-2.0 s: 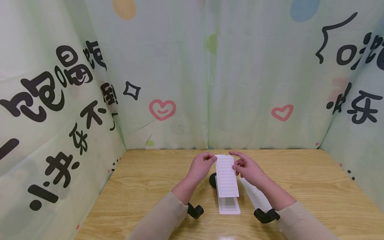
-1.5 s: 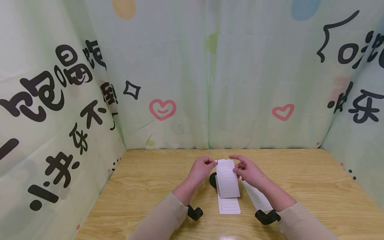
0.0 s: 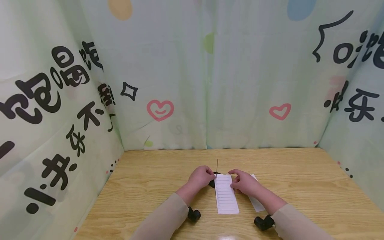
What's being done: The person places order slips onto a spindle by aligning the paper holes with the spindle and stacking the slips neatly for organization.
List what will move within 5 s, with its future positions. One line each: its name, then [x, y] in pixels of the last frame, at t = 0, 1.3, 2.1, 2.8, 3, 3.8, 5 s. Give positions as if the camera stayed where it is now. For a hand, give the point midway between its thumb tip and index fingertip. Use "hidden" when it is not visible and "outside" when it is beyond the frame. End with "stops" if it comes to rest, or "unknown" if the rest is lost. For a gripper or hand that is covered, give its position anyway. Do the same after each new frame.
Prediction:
white lined order slip: [256, 200] [256, 200] [255, 192] [256, 193] [256, 193] [255, 190] [241, 178]
right hand: [234, 178] [256, 177] [256, 179] [257, 182] [257, 181] [261, 172] [250, 161]

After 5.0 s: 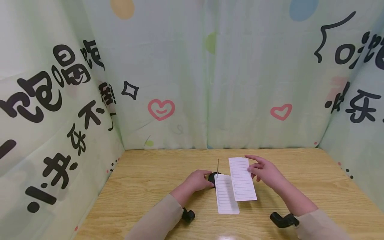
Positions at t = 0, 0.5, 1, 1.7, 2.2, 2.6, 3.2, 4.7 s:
white lined order slip: [242, 179] [240, 178] [233, 177] [229, 177] [227, 176] [227, 175] [226, 175] [226, 186]
left hand: [218, 177] [216, 175] [219, 163] [224, 157] [224, 157] [223, 157] [221, 156] [221, 166]
right hand: [250, 161] [248, 160] [243, 159] [239, 159] [238, 158] [238, 158] [237, 159] [236, 170]

